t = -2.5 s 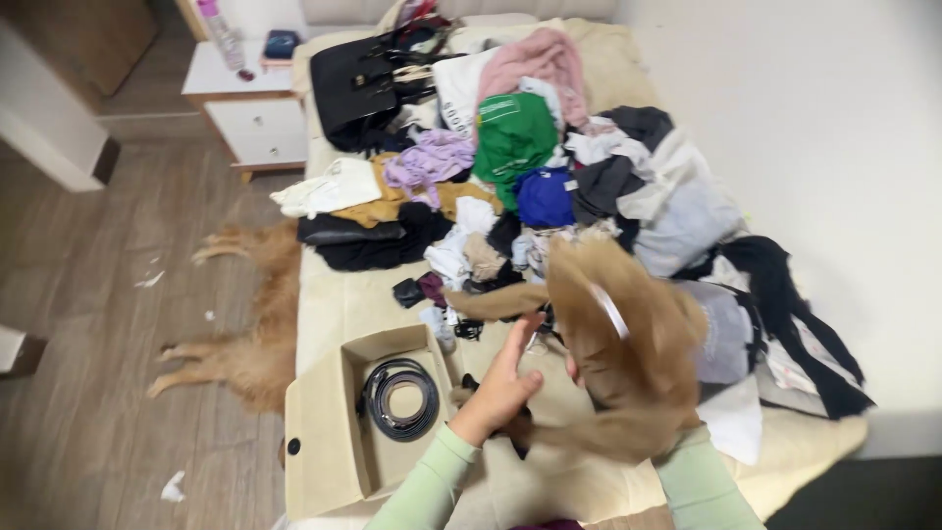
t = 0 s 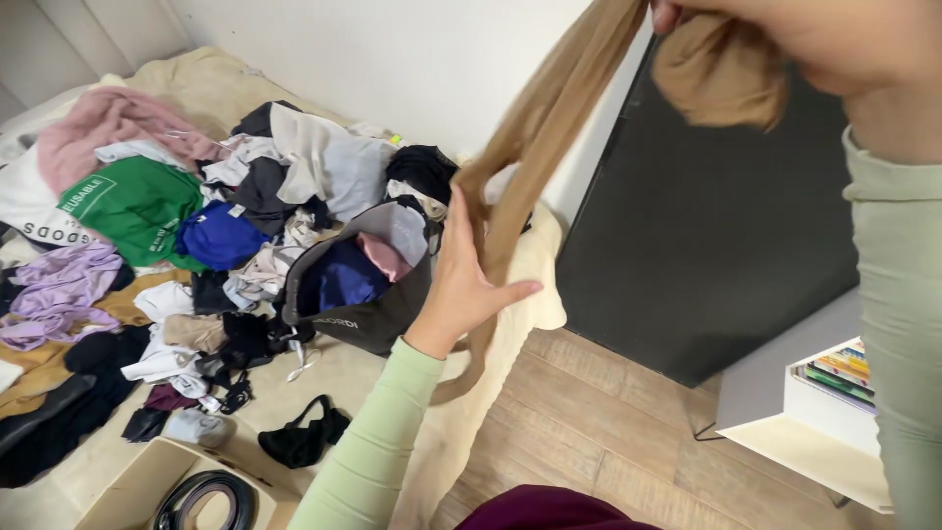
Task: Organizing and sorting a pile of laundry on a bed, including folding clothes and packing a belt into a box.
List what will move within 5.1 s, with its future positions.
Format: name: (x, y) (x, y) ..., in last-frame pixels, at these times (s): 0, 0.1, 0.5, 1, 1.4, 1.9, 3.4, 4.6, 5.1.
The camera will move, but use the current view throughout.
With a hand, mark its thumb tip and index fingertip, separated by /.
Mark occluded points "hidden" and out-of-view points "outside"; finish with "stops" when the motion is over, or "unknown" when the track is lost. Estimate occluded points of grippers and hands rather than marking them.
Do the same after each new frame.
tan pantyhose: (567, 96) (609, 127) (686, 164) (616, 340) (528, 341) (453, 431) (273, 520) (282, 529) (282, 529)
left hand: (537, 285)/(451, 187) (555, 259)/(468, 177) (621, 331)/(622, 334) (629, 261)/(628, 264) (438, 391)/(440, 383) (505, 437)/(420, 368) outside/(263, 508) outside outside

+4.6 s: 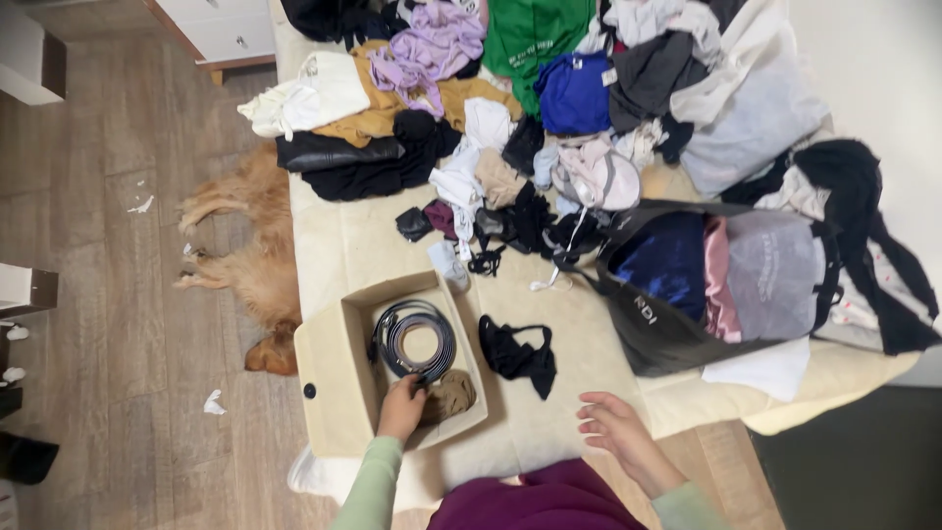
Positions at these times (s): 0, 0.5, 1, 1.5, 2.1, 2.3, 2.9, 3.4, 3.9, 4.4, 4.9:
black tights: (527, 221) (527, 221) (531, 221) (540, 258) (698, 268) (710, 325) (597, 496) outside outside outside outside
left hand: (420, 391)/(416, 374) (400, 400)/(399, 380) (418, 371)/(422, 356) (519, 272)/(522, 252) (594, 325)/(590, 209) (710, 440)/(718, 319) (443, 386)/(479, 371) outside/(530, 507) outside/(520, 503) outside/(640, 476) outside/(647, 518)
right hand: (586, 409)/(580, 400) (520, 257)/(516, 254) (551, 233)/(556, 230) (563, 279)/(565, 262) (858, 222)/(859, 202) (886, 281)/(910, 221) (833, 510)/outside (720, 527)/(788, 502) outside/(872, 485) outside/(786, 524) outside

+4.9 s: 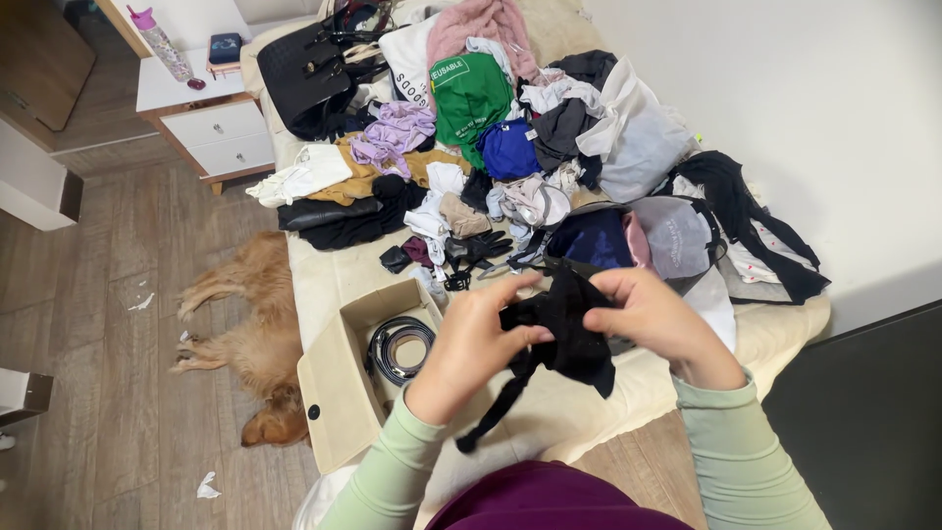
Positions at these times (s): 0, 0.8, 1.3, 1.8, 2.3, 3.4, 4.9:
black tights: (562, 327) (523, 276) (548, 155) (501, 126) (355, 169) (520, 312) (473, 339)
left hand: (547, 335)/(545, 283) (482, 245)/(474, 269) (562, 175)/(541, 157) (463, 100)/(471, 100) (291, 161)/(312, 154) (487, 320)/(506, 327) (471, 343)/(471, 329)
right hand: (572, 319)/(580, 317) (592, 274)/(601, 264) (592, 148)/(571, 153) (534, 256)/(530, 268) (619, 287)/(625, 314) (536, 207)/(552, 232) (480, 291)/(477, 284)

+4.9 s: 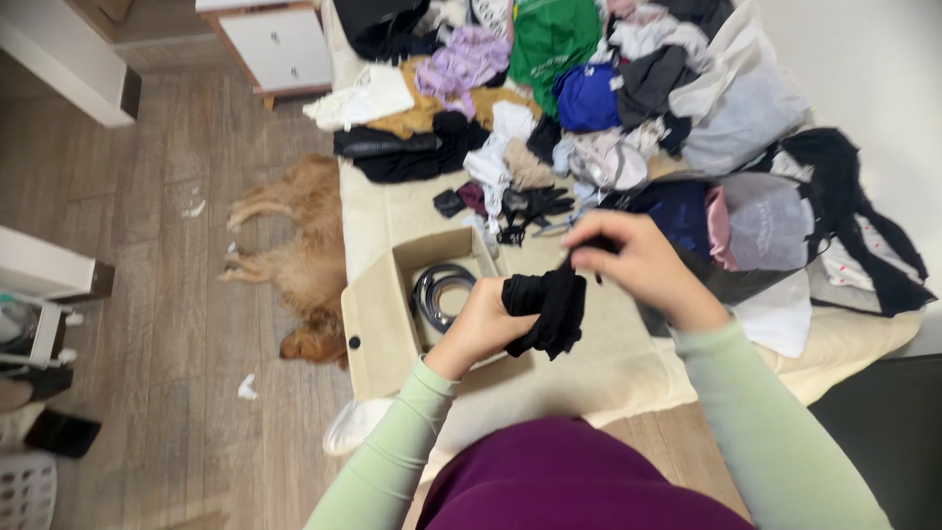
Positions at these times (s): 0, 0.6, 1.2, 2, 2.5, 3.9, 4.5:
black tights: (548, 309) (462, 316) (447, 348) (439, 343) (436, 329) hidden (445, 322)
beige folded garment: (527, 165) (527, 165) (527, 165) (527, 165) (527, 165) (553, 174) (562, 212)
left hand: (542, 311)/(544, 297) (453, 318)/(438, 301) (416, 431)/(410, 419) (442, 419)/(444, 399) (457, 361)/(462, 339) (474, 291)/(476, 277) (528, 199)/(530, 179)
right hand: (568, 259)/(565, 251) (465, 309)/(461, 299) (444, 348)/(449, 345) (447, 364)/(443, 356) (467, 352)/(462, 351) (553, 194)/(554, 183) (618, 184)/(606, 175)

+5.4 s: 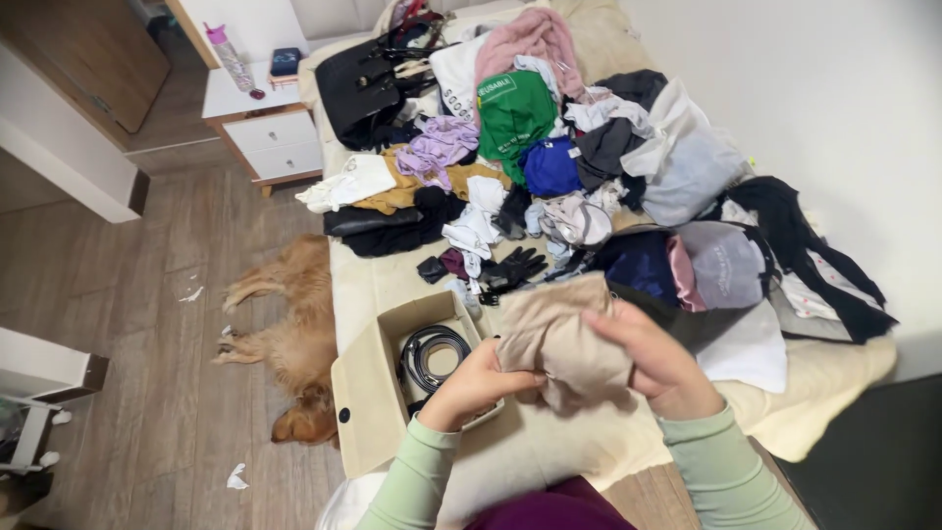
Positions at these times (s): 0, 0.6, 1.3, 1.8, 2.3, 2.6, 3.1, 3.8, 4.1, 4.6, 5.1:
beige folded garment: (562, 342) (567, 381) (466, 332) (449, 376) (425, 348) (426, 342) (428, 355) stops
black leather glove: (512, 211) (512, 211) (512, 211) (512, 211) (512, 211) (512, 211) (512, 211) (511, 210) (484, 236) (440, 318) (465, 309)
black leather glove: (511, 271) (511, 271) (511, 271) (511, 271) (511, 271) (511, 271) (511, 271) (511, 271) (511, 271) (515, 272) (544, 274)
left hand: (547, 390)/(543, 352) (556, 355)/(557, 350) (463, 373)/(424, 308) (429, 391)/(409, 363) (443, 351)/(440, 328) (443, 367)/(428, 333) (447, 292)/(438, 293) (449, 295)/(444, 309) (450, 271)/(472, 276) (445, 331)/(448, 332) (460, 331)/(462, 321)
right hand: (593, 304)/(570, 298) (587, 403)/(586, 359) (491, 334)/(509, 278) (474, 380)/(477, 343) (444, 387)/(440, 356) (437, 377)/(437, 361) (503, 284)/(518, 259) (505, 227)/(511, 223) (493, 264)/(486, 257) (513, 278)/(519, 285) (550, 290)/(566, 279)

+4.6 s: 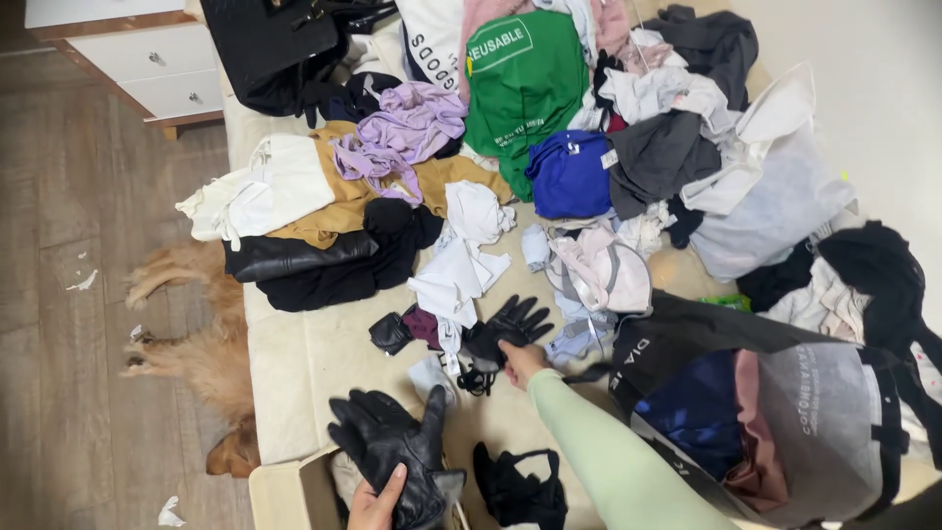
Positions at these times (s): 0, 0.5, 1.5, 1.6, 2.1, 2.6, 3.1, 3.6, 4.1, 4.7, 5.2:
black leather glove: (395, 449) (429, 466) outside outside outside (751, 526) (741, 520) (737, 492) (716, 507) outside outside
black leather glove: (503, 333) (560, 424) outside outside outside outside (866, 528) (851, 516) outside outside outside
left hand: (402, 467)/(407, 455) (423, 506)/(426, 481) outside outside outside outside (774, 529)/(778, 523) outside outside/(772, 529) outside outside
right hand: (500, 340)/(507, 350) (566, 445)/(592, 431) outside outside outside outside outside/(897, 525) (937, 515)/(837, 481) outside/(803, 510) outside outside

